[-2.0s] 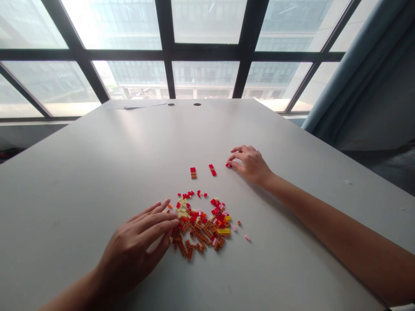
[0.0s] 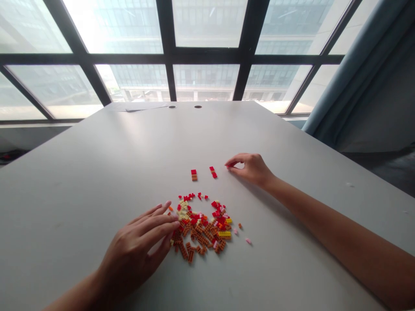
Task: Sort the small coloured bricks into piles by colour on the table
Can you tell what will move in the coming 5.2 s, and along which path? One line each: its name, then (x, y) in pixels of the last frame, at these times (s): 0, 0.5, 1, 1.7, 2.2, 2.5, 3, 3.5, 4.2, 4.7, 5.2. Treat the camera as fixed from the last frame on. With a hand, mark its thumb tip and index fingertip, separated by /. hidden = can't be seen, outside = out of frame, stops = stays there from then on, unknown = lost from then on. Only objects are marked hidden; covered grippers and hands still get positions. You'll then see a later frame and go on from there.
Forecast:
small red brick: hidden hidden hidden hidden hidden hidden hidden (214, 212) (229, 170) stops
right hand: (230, 167)/(225, 167) (229, 165)/(224, 166) (230, 167)/(228, 169) (231, 165)/(233, 167) (230, 167)/(230, 167) (227, 167)/(224, 165) (226, 166)/(223, 165) (217, 216)/(215, 219) (232, 169)/(231, 171) (225, 166)/(223, 168) (198, 194)/(194, 197)

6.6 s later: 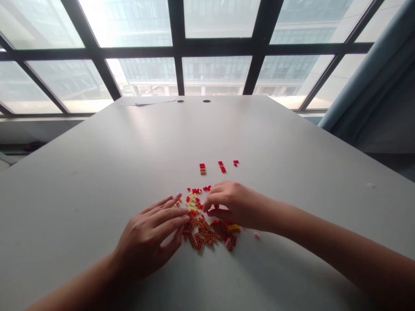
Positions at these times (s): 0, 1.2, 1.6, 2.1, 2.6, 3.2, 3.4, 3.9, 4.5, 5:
small red brick: (204, 209) (238, 165) stops
small red brick: hidden hidden hidden hidden hidden (225, 204) (226, 203) (219, 196) (227, 179) (225, 173)
right hand: (210, 213)/(207, 217) (239, 165)/(241, 164) (237, 165)/(240, 163) (241, 164)/(243, 162) (241, 161)/(244, 161) (229, 206)/(226, 210) (228, 204)/(227, 206) (225, 198)/(220, 199) (231, 178)/(228, 181) (227, 173)/(226, 175)

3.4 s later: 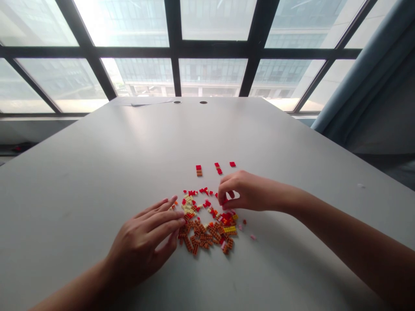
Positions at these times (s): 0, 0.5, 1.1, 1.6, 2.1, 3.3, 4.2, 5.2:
small red brick: (222, 206) (214, 199) (223, 180) (221, 175) (220, 173) stops
small red brick: hidden hidden hidden hidden hidden (214, 192) (220, 183) (219, 172)
right hand: (224, 206)/(223, 208) (221, 200)/(216, 201) (227, 179)/(224, 183) (224, 174)/(223, 177) (223, 172)/(218, 168) (219, 193)/(213, 193) (222, 182)/(220, 184) (228, 211)/(224, 219)

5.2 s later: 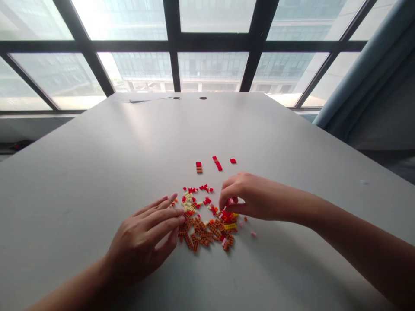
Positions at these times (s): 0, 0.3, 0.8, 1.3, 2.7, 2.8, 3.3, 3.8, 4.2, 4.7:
small brown brick: hidden hidden hidden (222, 224) (223, 172) stops
small brown brick: hidden hidden hidden (237, 245) (237, 245) (236, 246) (234, 240) (216, 187) (200, 176) (200, 175)
left hand: (176, 227)/(186, 222) (175, 229)/(188, 223) (185, 267)/(202, 247) (186, 263)/(201, 247) (185, 258)/(199, 244) stops
right hand: (229, 208)/(225, 217) (228, 209)/(228, 218) (225, 229)/(222, 234) (226, 220)/(226, 222) (236, 229)/(236, 231) (239, 245)/(238, 247) (237, 235)/(234, 237) (221, 187)/(215, 183) (203, 175)/(199, 177) (215, 174)/(212, 175)

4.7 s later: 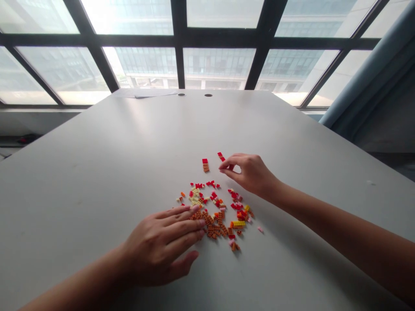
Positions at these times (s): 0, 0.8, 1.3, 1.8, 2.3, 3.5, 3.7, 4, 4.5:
pile of small coloured bricks: (215, 215) (215, 215) (214, 215) (217, 224) (241, 237) (230, 238) stops
left hand: (194, 250)/(206, 236) (192, 243)/(209, 235) (193, 226)/(195, 188) (205, 234)/(208, 193) (240, 257)/(236, 206) (198, 232)/(207, 223) (197, 232)/(207, 225) (196, 255)/(218, 232) (190, 247)/(202, 235)
right hand: (222, 170)/(219, 172) (247, 220)/(243, 224) (248, 208)/(233, 201) (217, 209)/(201, 197) (247, 208)/(231, 191) (229, 200)/(222, 202) (234, 200)/(226, 202) (237, 200)/(228, 202) (221, 226)/(217, 228)

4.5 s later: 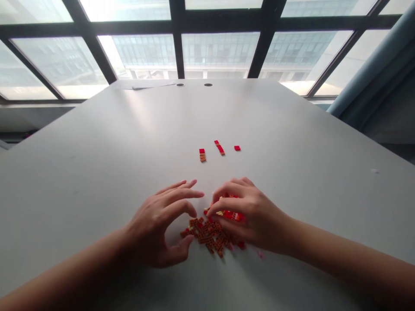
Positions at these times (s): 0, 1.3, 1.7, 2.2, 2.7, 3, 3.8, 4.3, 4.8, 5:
small brown brick: (207, 213) (218, 181) (224, 157) (222, 154) stops
small brown brick: hidden (193, 220) (195, 216) (192, 203) (219, 166) (224, 161) (223, 158) stops
left hand: (184, 233)/(196, 221) (185, 219)/(193, 218) (187, 215)/(194, 215) (187, 202)/(192, 204) (190, 202)/(190, 198) (192, 207)/(193, 195) (188, 201)/(192, 195) (185, 196)/(190, 198) stops
right hand: (214, 213)/(211, 215) (224, 182)/(220, 184) (228, 156)/(226, 157) (208, 190)/(209, 189) (221, 169)/(220, 170) (227, 160)/(229, 159) (221, 165)/(225, 166) (205, 215)/(203, 214) (205, 219)/(203, 220) (207, 218)/(206, 219)

